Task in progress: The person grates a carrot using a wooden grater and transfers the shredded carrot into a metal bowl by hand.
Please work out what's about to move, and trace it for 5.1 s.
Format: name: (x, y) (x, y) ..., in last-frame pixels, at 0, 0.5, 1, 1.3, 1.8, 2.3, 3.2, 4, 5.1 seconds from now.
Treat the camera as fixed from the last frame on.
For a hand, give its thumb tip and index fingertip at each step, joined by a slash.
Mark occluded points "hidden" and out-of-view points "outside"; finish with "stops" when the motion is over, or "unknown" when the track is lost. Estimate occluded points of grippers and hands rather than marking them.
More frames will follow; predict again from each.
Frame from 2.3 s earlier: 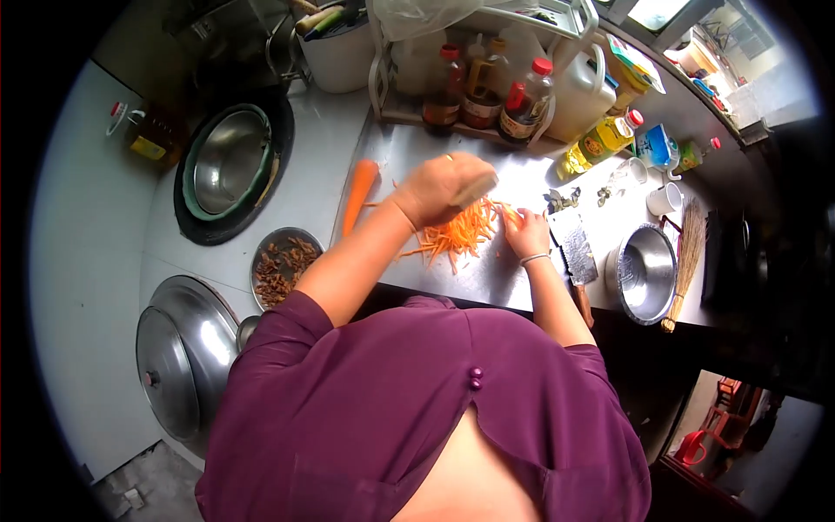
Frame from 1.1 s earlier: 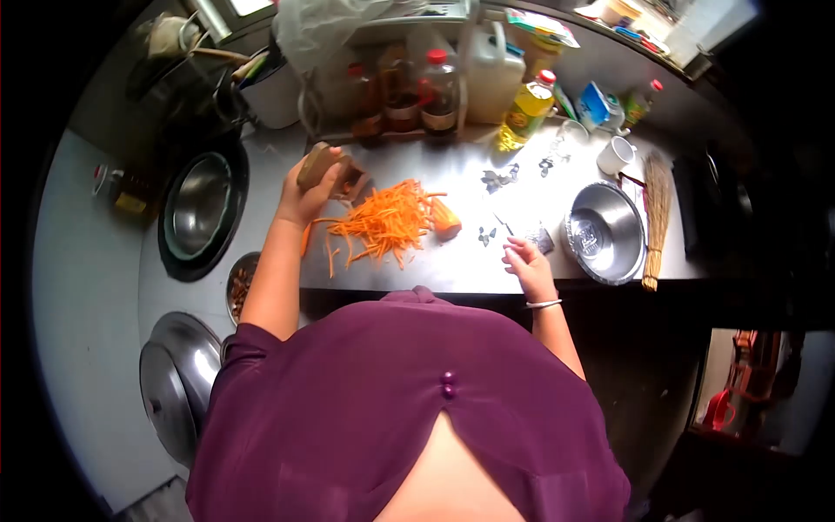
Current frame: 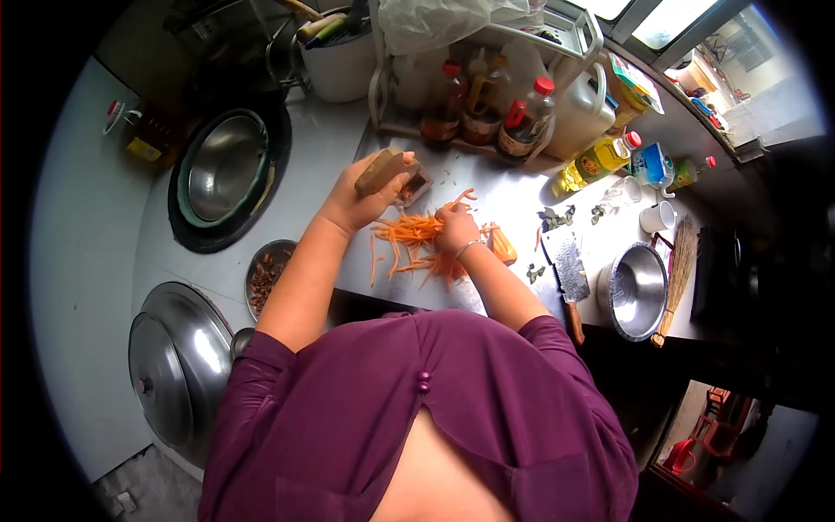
wooden grater: (394, 176) (395, 178) (420, 189) (432, 195) (427, 196) (401, 202) (377, 189) (375, 196) (378, 197)
bunch of shredded carrot: (431, 239) (474, 214) (655, 276) (619, 295) (627, 293) stops
bunch of long carrot shreds: hidden (423, 230) (423, 230) (423, 230) (423, 230) (418, 230) (420, 251) stops
left hand: (404, 178)/(410, 159) (400, 179)/(407, 160) (411, 180)/(417, 165) (424, 185)/(429, 170) (432, 199)/(438, 181) (411, 207)/(417, 188) (387, 196)/(394, 175) (385, 201)/(390, 181) (391, 202)/(393, 182)
right hand: (441, 238)/(438, 216) (473, 213)/(469, 199) (657, 265)/(658, 250) (636, 283)/(650, 283) (557, 260)/(551, 246) (390, 276)/(381, 269) (399, 222)/(407, 212) (430, 236)/(431, 229) (434, 228)/(436, 221)

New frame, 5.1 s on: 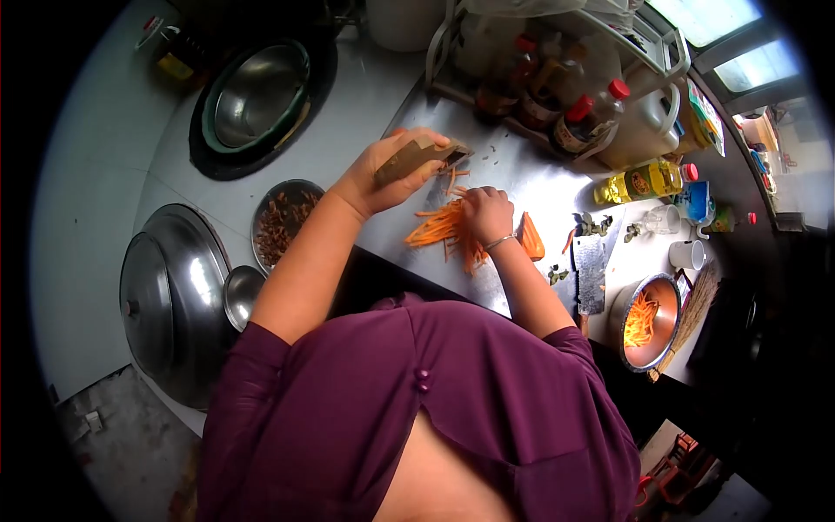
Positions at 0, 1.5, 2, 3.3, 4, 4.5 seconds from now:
wooden grater: (420, 158) (444, 168) (467, 165) (468, 160) (458, 153) (444, 169)
bunch of long carrot shreds: (444, 226) (482, 199) (686, 285) hidden hidden hidden
left hand: (433, 166)/(442, 145) (446, 170)/(456, 151) (467, 161)/(475, 145) (479, 168)/(481, 151) (471, 160)/(475, 145) (462, 176)/(467, 158)
right hand: (467, 203)/(470, 196) (499, 222)/(497, 209) (682, 300)/(687, 289) (559, 244)/(559, 238) (637, 279)/(640, 272) (472, 281)/(493, 250)

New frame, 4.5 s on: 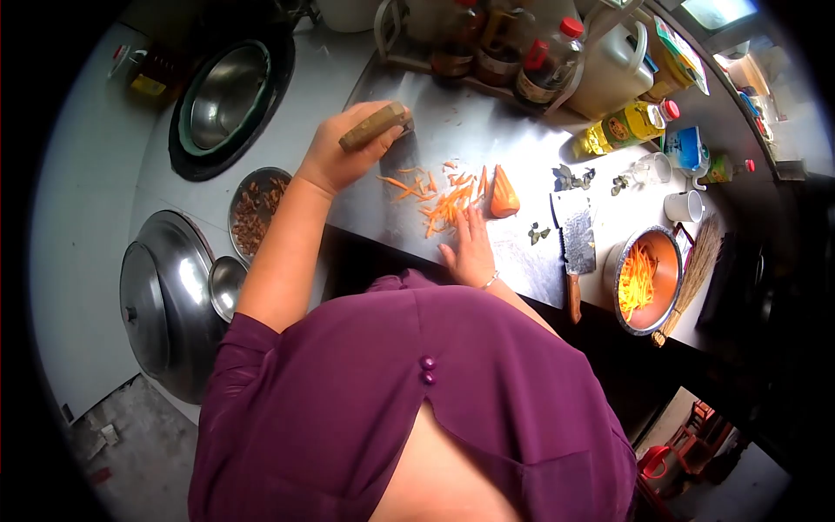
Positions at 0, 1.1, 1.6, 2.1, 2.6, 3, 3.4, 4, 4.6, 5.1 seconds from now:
wooden grater: (377, 127) (371, 146) (368, 147) (367, 148) (369, 139) (369, 144) (368, 151) (367, 148) (383, 167) (404, 186)
bunch of short carrot shreds: (447, 202) (422, 190) (439, 215) (505, 188) (649, 252) hidden hidden hidden hidden hidden
left hand: (396, 130)/(400, 113) (382, 142)/(392, 126) (383, 143)/(390, 127) (381, 146)/(391, 128) (383, 138)/(393, 120) (383, 142)/(390, 124) (378, 148)/(389, 128) (381, 144)/(391, 126) (390, 163)/(403, 142) (412, 184)/(429, 164)
right hand: (443, 246)/(462, 211) (398, 201)/(396, 187) (419, 231)/(425, 216) (493, 172)/(500, 180) (645, 243)/(663, 242) (434, 229)/(451, 214) (438, 231)/(437, 221) (641, 241)/(647, 235) (453, 237)/(448, 229) (482, 231)/(481, 228)

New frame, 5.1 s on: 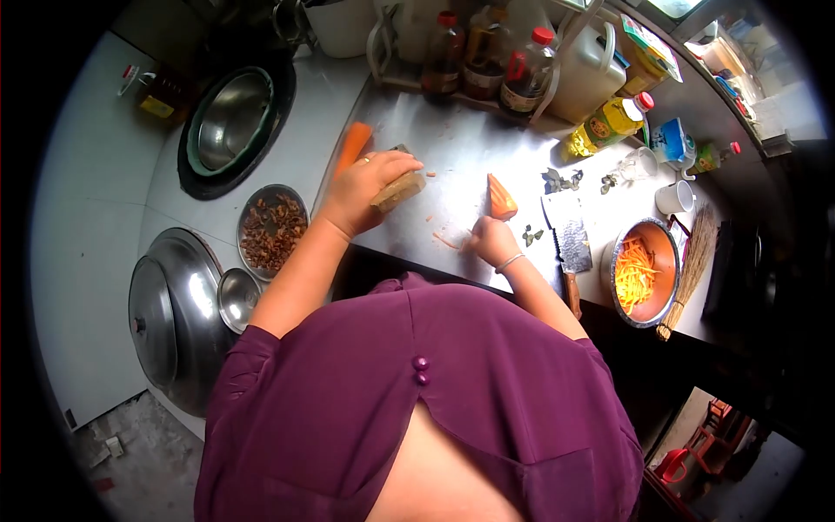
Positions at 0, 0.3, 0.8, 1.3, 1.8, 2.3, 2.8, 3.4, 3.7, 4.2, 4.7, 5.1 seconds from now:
wooden grater: (398, 187) (445, 206) (472, 224) (459, 218) (459, 215) (467, 215) (464, 171) (480, 218) (477, 219) (460, 216) (455, 212) (445, 206)
partly grated carrot stub: (500, 198) (500, 198) (500, 198) (500, 198) (500, 198) (500, 198) (500, 198) (500, 198) (500, 198) (504, 186) (469, 206) (469, 192)
left hand: (405, 185)/(419, 166) (455, 215)/(471, 194) (474, 258)/(493, 237) (460, 264)/(481, 248) (463, 265)/(486, 252) (477, 272)/(500, 261) (476, 273)/(496, 264) (491, 268)/(503, 255) (491, 277)/(505, 265) (485, 271)/(496, 257) (487, 280)/(495, 267) (487, 272)/(495, 262)
right hand: (476, 235)/(476, 232) (609, 227)/(609, 222) (464, 255)/(468, 243) (437, 249)/(432, 238) (634, 240)/(633, 235) (478, 216)/(478, 207) (436, 210)/(440, 205) (644, 251)/(654, 243) (524, 213)/(534, 200) (490, 197)/(506, 181) (469, 215)/(476, 196) (444, 190)/(450, 180)

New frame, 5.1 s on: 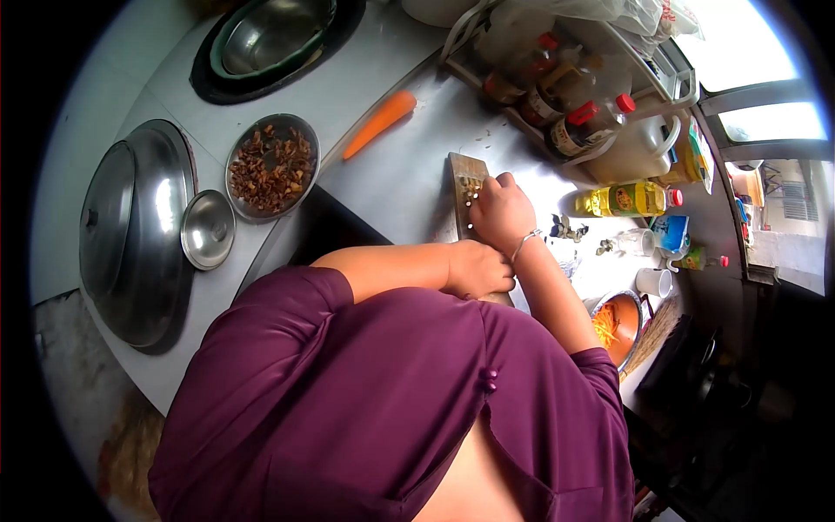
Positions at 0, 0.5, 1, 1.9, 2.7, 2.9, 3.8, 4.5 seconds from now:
wooden grater: (471, 215) (486, 228) (487, 210) (482, 205) (487, 220) (487, 223) (486, 217) (480, 213)
partly grated carrot stub: (510, 214) (511, 194) (512, 177) (496, 186) (506, 166) (508, 163) (500, 170) hidden
right hand: (479, 201)/(488, 193) (479, 168)/(485, 165) (495, 187)/(514, 178) (487, 199)/(495, 191) (484, 171)/(493, 170) (498, 163)/(506, 165) (497, 172)/(499, 173) (481, 164)/(484, 166)

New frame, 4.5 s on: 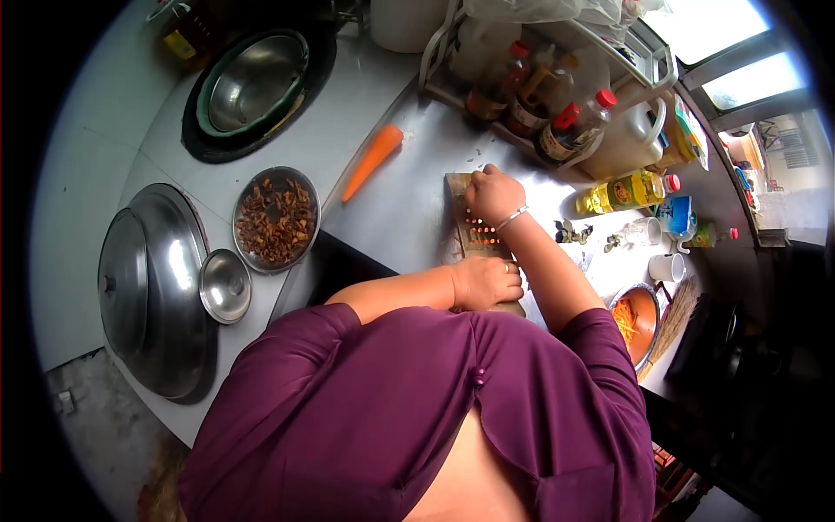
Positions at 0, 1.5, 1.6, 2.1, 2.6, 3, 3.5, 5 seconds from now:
wooden grater: (479, 238) (462, 232) (461, 234) (462, 234) (464, 236) (476, 246) stops
left hand: (506, 305)/(511, 297) (491, 296)/(503, 285) (486, 300)/(499, 290) (496, 307)/(503, 299) (492, 305)/(508, 293) (508, 317)/(510, 309) (501, 318)/(505, 308) (508, 317)/(512, 306)
right hand: (473, 188)/(477, 188) (461, 191)/(468, 193) (460, 196)/(467, 198) (468, 214)/(476, 218) (465, 193)/(471, 200) (471, 179)/(480, 189) (490, 185)/(487, 192) (465, 187)/(470, 185)

